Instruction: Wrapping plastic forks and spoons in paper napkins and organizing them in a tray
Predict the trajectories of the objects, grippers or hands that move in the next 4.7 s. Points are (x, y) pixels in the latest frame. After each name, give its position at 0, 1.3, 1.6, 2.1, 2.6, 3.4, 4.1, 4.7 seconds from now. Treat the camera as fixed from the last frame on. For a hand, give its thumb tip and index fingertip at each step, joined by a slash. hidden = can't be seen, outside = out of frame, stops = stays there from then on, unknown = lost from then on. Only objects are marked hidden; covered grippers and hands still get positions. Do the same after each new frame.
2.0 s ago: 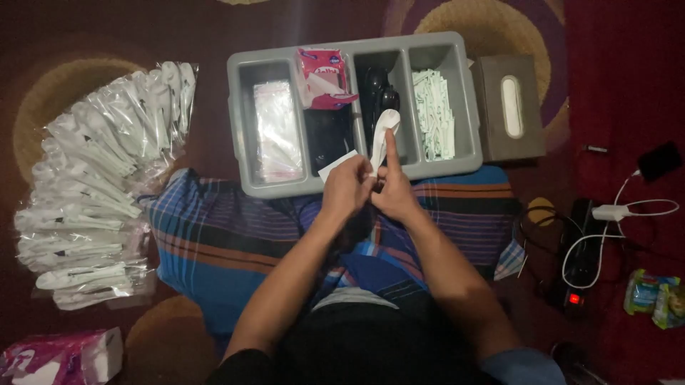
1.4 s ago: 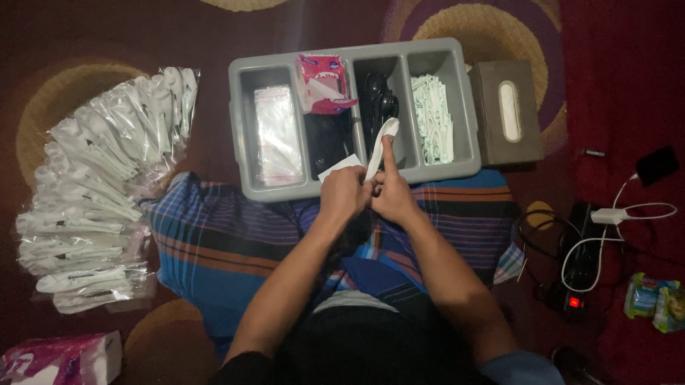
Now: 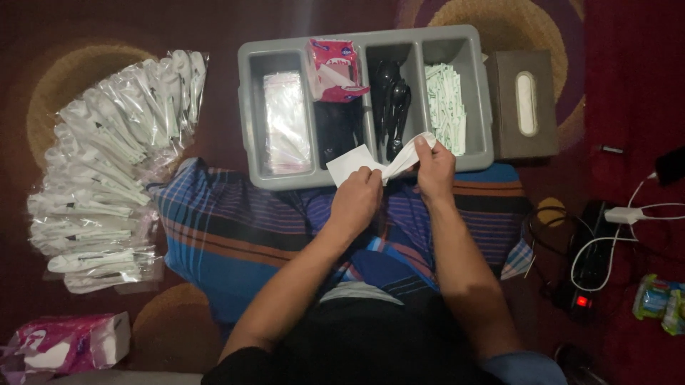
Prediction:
napkin-wrapped plastic cutlery: (407, 157) (323, 142) (323, 141) (324, 137) (343, 161) (381, 101) (353, 102) (340, 125)
folded white paper napkin: (355, 169) (348, 169) (361, 148) (353, 173) (357, 175) (376, 170) (386, 160) (391, 149)
left hand: (378, 184)/(376, 179) (323, 181)/(330, 188) (321, 180)/(328, 180) (328, 174)/(333, 172) (319, 155)/(327, 156) (368, 147)/(372, 148) (352, 146)/(356, 148) (338, 165)/(343, 164)
right hand: (418, 136)/(412, 154) (376, 167)/(382, 161) (382, 163)/(386, 158) (380, 166)/(384, 161) (377, 173)/(374, 160) (365, 187)/(376, 165) (389, 160)/(397, 145) (390, 161)/(401, 138)

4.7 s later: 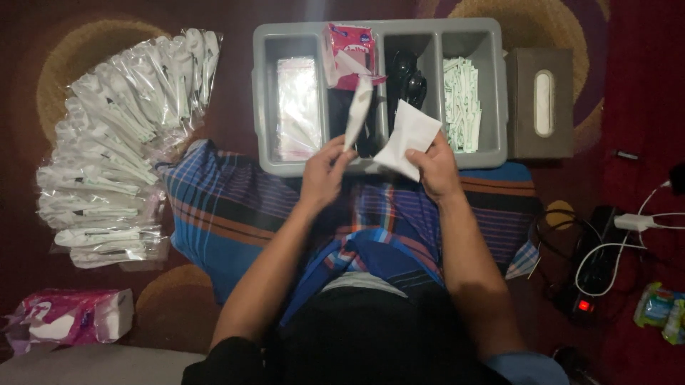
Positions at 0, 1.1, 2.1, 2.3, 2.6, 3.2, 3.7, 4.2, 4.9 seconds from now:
napkin-wrapped plastic cutlery: (358, 112) (254, 114) (296, 119) (301, 121) (306, 125) (311, 120) (313, 121) (314, 120) (289, 111)
folded white paper napkin: (409, 140) (303, 128) (331, 148) stops
left hand: (353, 154)/(358, 153) (268, 150)/(269, 149) (296, 154)/(297, 152) (298, 155)/(301, 153) (301, 156)/(303, 155) (305, 155)/(302, 155) (305, 155)/(303, 155) (304, 156)/(302, 156) (293, 147)/(294, 149)
right hand: (405, 152)/(418, 130) (307, 137)/(317, 92) (411, 135)/(419, 123) (462, 113)/(467, 105) (455, 123)/(458, 111) (457, 117)/(460, 110) (458, 118)/(459, 110) (456, 119)/(459, 111) (435, 109)/(436, 101)

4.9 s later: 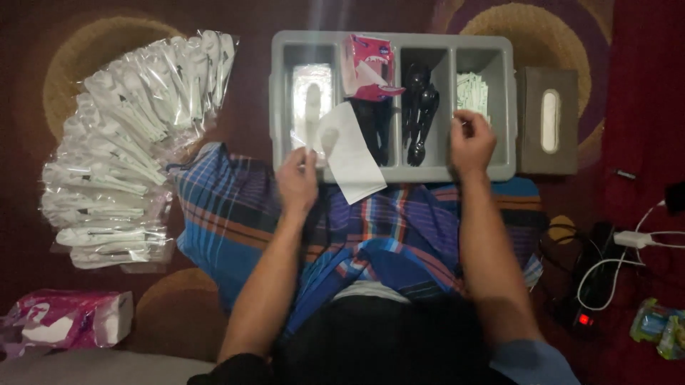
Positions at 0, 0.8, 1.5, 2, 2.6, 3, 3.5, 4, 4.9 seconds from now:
napkin-wrapped plastic cutlery: (311, 118) (288, 113) (254, 105) (250, 109) (256, 108) (283, 110) (338, 134) stops
folded white paper napkin: (350, 154) (376, 149) (377, 143) (387, 146) stops
clear plastic sleeve: hidden hidden hidden (316, 126) (311, 130) (320, 142) (371, 140) (379, 153) (355, 169)
left hand: (314, 153)/(314, 155) (304, 149)/(304, 154) (277, 145)/(278, 143) (276, 144)/(279, 145) (283, 145)/(283, 144) (301, 148)/(303, 153) (333, 170)/(337, 168) (340, 171)/(343, 171) (340, 174)/(344, 174)
right hand: (453, 122)/(455, 115) (392, 149)/(389, 138) (379, 147)/(378, 140) (316, 162)/(309, 149) (324, 165)/(317, 158) (339, 150)/(345, 144) (365, 153)/(375, 135) (381, 145)/(393, 123) (363, 163)/(358, 157)

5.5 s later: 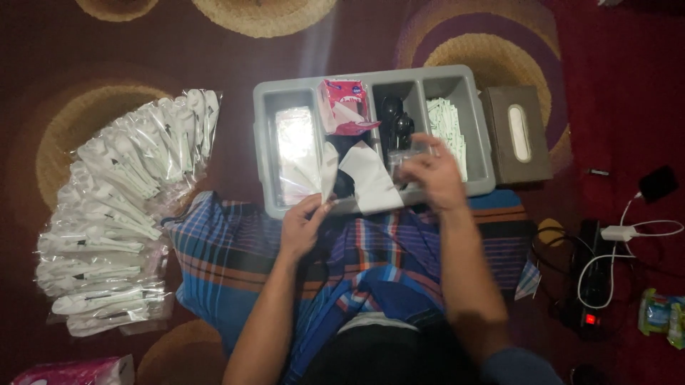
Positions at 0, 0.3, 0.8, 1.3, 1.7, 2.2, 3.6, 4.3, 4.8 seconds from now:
napkin-wrapped plastic cutlery: (327, 173) (365, 183) (404, 182) (389, 180) (393, 180) (386, 178) stops
clear plastic sleeve: (406, 165) (455, 157) (457, 149) (449, 152) (435, 154) (426, 158) (420, 161) (424, 155) (419, 155)
left hand: (330, 207)/(335, 203) (355, 209)/(359, 203) (383, 207)/(379, 204) (368, 206)/(364, 202) (369, 202)/(365, 197) (360, 199)/(358, 196) (363, 202)/(361, 200) stops
right hand: (402, 167)/(413, 134) (462, 149)/(483, 132) (454, 145)/(475, 133) (443, 146)/(467, 134) (433, 149)/(449, 137) (427, 150)/(441, 138) (418, 154)/(436, 143) (426, 149)/(444, 142) (421, 151)/(438, 142)

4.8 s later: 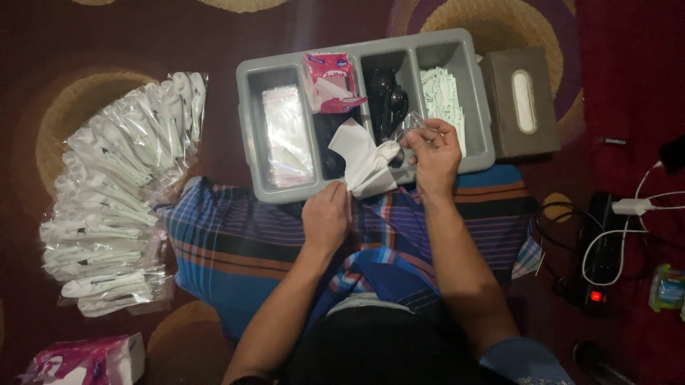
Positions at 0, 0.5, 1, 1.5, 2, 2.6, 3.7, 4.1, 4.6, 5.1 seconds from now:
napkin-wrapped plastic cutlery: (375, 165) (374, 165) (373, 165) (372, 160) (371, 157) (361, 152) (365, 154) stops
clear plastic sleeve: (408, 137) (400, 139) (392, 141) (391, 140) (389, 132) (378, 125) (383, 115) (384, 105) (380, 102) (377, 103)
left hand: (349, 190)/(345, 185) (349, 190)/(345, 186) (349, 189)/(346, 187) (350, 189)/(347, 194) (356, 191)/(351, 189) (353, 188)/(349, 183) (356, 190)/(353, 185) (366, 196)/(366, 196) (359, 193)/(362, 193) (360, 200)/(361, 195)
right hand: (410, 132)/(428, 122) (403, 137)/(422, 123) (388, 144)/(405, 123) (374, 158)/(389, 124) (373, 158)/(409, 106) (366, 165)/(412, 111) (359, 154)/(357, 153) (366, 154)/(365, 155) (366, 158)/(366, 158) (365, 159)/(366, 161)

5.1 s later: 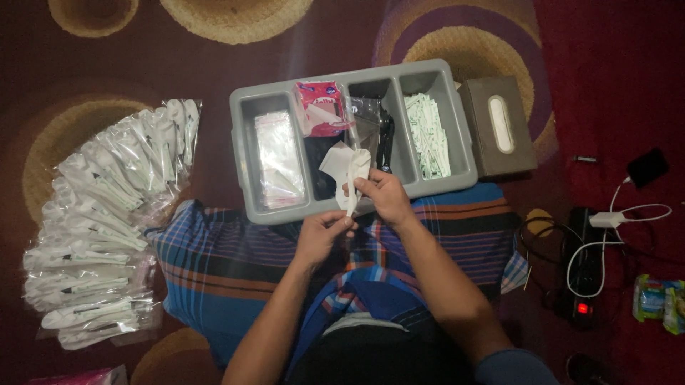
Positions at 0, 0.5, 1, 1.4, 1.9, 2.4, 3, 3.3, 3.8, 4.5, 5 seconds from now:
napkin-wrapped plastic cutlery: (355, 178) (336, 171) (329, 169) (327, 166) (326, 167) (327, 169) (329, 169) (331, 170) (327, 169) (335, 170) (340, 170)
clear plastic sleeve: (363, 128) (332, 127) (322, 126) (320, 124) (319, 121) (320, 124) (323, 125) (326, 127) (323, 127) (332, 128) (339, 128)
paper-wrapped toothpick: hidden hidden hidden hidden hidden (434, 142) (446, 143) (422, 167) (346, 226) (344, 213) (344, 208)
left hand: (349, 220)/(349, 215) (338, 210)/(338, 206) (334, 207)/(334, 201) (331, 206)/(332, 202) (331, 206)/(333, 201) (332, 207)/(334, 201) (333, 208)/(335, 202) (334, 209)/(335, 203) (331, 208)/(331, 203) (341, 213)/(337, 206) (344, 215)/(340, 209)
right hand: (353, 180)/(353, 182) (437, 146)/(443, 136) (428, 153)/(431, 143) (429, 153)/(430, 147) (441, 143)/(442, 142) (429, 142)/(436, 138) (457, 138)/(458, 129) (429, 151)/(439, 145) (342, 210)/(353, 190) (342, 196)/(360, 187) (337, 193)/(356, 189)

